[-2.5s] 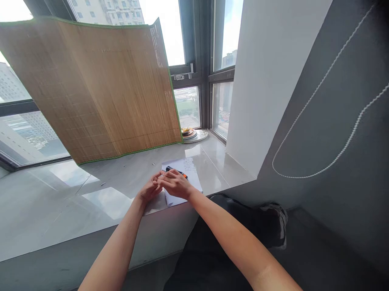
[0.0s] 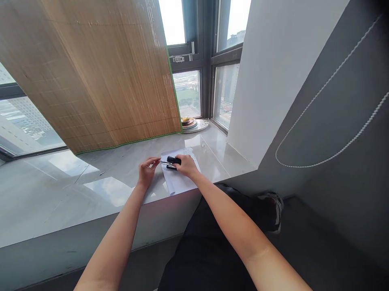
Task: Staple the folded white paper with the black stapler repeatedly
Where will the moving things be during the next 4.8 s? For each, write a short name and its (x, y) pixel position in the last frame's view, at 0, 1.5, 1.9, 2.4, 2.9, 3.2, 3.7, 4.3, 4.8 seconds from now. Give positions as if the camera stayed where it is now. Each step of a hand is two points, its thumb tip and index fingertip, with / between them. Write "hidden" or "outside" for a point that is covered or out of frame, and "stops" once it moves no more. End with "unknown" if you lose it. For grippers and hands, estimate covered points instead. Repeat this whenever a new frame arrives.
black stapler: (174, 163) (176, 164) (178, 163) (178, 164) (177, 165) (180, 165) (176, 169) (204, 155) (205, 156)
left hand: (161, 161)/(162, 159) (167, 168)/(167, 166) (168, 168)/(168, 167) (166, 167)/(165, 164) (169, 170)/(168, 169) (169, 169)/(168, 168) (170, 172)/(168, 162) (174, 174)/(177, 168) (191, 173)/(196, 163)
right hand: (173, 165)/(173, 162) (174, 166)/(173, 162) (177, 166)/(175, 163) (177, 167)/(175, 163) (176, 168)/(175, 164) (178, 166)/(176, 163) (175, 170)/(171, 166) (204, 157)/(200, 152) (204, 158)/(201, 153)

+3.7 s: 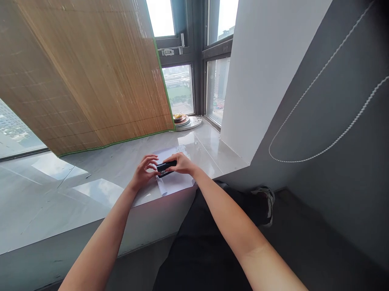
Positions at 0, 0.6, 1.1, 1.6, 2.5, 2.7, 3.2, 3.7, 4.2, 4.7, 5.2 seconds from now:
black stapler: (167, 168) (198, 154) (200, 156) (196, 154) (195, 156) (194, 157) (198, 153) (200, 150) (169, 162) (198, 159) (189, 163)
folded white paper: (174, 175) (174, 175) (174, 175) (174, 175) (174, 175) (174, 175) (174, 175) (174, 175) (174, 175) (202, 169) (191, 172)
left hand: (161, 171)/(158, 161) (166, 173)/(169, 167) (183, 172)/(188, 161) (186, 175)/(192, 163) (186, 175)/(193, 162) (186, 175)/(193, 162) (186, 175)/(193, 162) (184, 166)/(189, 155) (152, 138)/(154, 149) (154, 139)/(155, 150) (133, 137)/(132, 150)
right hand: (166, 170)/(162, 165) (196, 155)/(192, 150) (197, 156)/(193, 151) (196, 154)/(190, 149) (196, 155)/(189, 151) (196, 155)/(188, 151) (201, 151)/(194, 148) (203, 151)/(198, 142) (172, 165)/(166, 156) (198, 154)/(197, 150) (178, 151)/(178, 145)

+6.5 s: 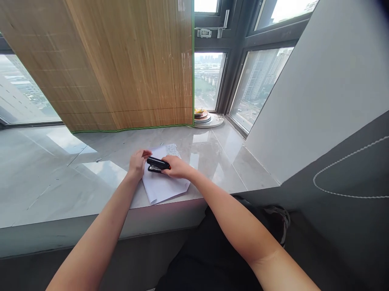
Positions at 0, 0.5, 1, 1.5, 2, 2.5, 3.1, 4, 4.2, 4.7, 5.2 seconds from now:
black stapler: (159, 165) (161, 164) (157, 163) (148, 159) (162, 164) (160, 171) (175, 165) stops
left hand: (145, 149)/(149, 150) (141, 147)/(150, 149) (128, 149)/(140, 144) (130, 148)/(143, 142) (142, 139)/(144, 145) (168, 137)/(162, 142) unknown
right hand: (162, 171)/(162, 168) (168, 168)/(165, 163) (160, 170)/(159, 168) (152, 163)/(144, 162) (165, 171)/(160, 167) (168, 177)/(163, 173) (163, 175)/(166, 168) (164, 180)/(166, 170) stops

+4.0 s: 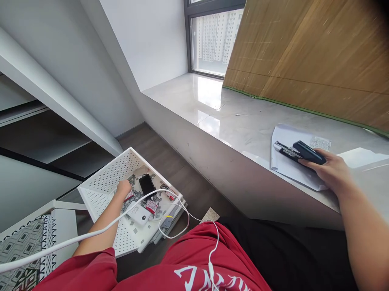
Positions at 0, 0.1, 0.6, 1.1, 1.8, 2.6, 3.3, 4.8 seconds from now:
small strip of staples: hidden hidden hidden hidden (156, 177) (238, 136) (295, 128) (304, 143)
left hand: (139, 181)/(136, 183) (136, 184)/(135, 184) (163, 191)/(165, 189) unknown
right hand: (299, 159)/(303, 154) (299, 159)/(303, 154) (299, 160)/(303, 153) (300, 159)/(303, 153) (299, 159)/(302, 154) (302, 157)/(301, 148) (306, 158)/(303, 150) (308, 155)/(308, 149)

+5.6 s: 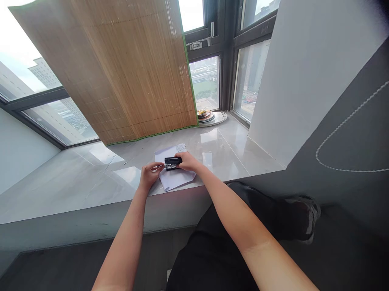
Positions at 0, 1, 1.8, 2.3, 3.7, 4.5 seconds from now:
small strip of staples: (163, 166) (159, 144) (162, 146) stops
left hand: (165, 166)/(164, 165) (163, 144)/(161, 142) (165, 168)/(167, 166) (159, 166)/(164, 164) (163, 166)/(165, 166) (163, 166)/(165, 167)

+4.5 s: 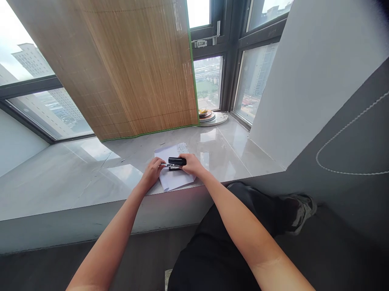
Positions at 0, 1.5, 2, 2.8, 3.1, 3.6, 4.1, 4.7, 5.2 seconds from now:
black stapler: (177, 163) (175, 172) (202, 149) (203, 153) (202, 154) (200, 156) (198, 158) (200, 152) (158, 163)
folded white paper: (175, 170) (175, 170) (176, 163) (176, 162) (174, 166) (170, 170) (167, 171) (165, 177) (165, 177)
left hand: (163, 165)/(166, 165) (168, 173)/(167, 170) (169, 170)/(174, 165) (168, 170)/(173, 164) (168, 169)/(173, 166) (169, 170)/(172, 168) (185, 171)/(187, 166) (190, 174)/(193, 165) (152, 172)/(155, 170)
right hand: (182, 167)/(177, 163) (177, 175)/(172, 168) (201, 150)/(201, 144) (204, 154)/(199, 147) (204, 155)/(198, 148) (200, 157)/(196, 152) (199, 159)/(192, 153) (205, 153)/(197, 144) (161, 163)/(154, 156)

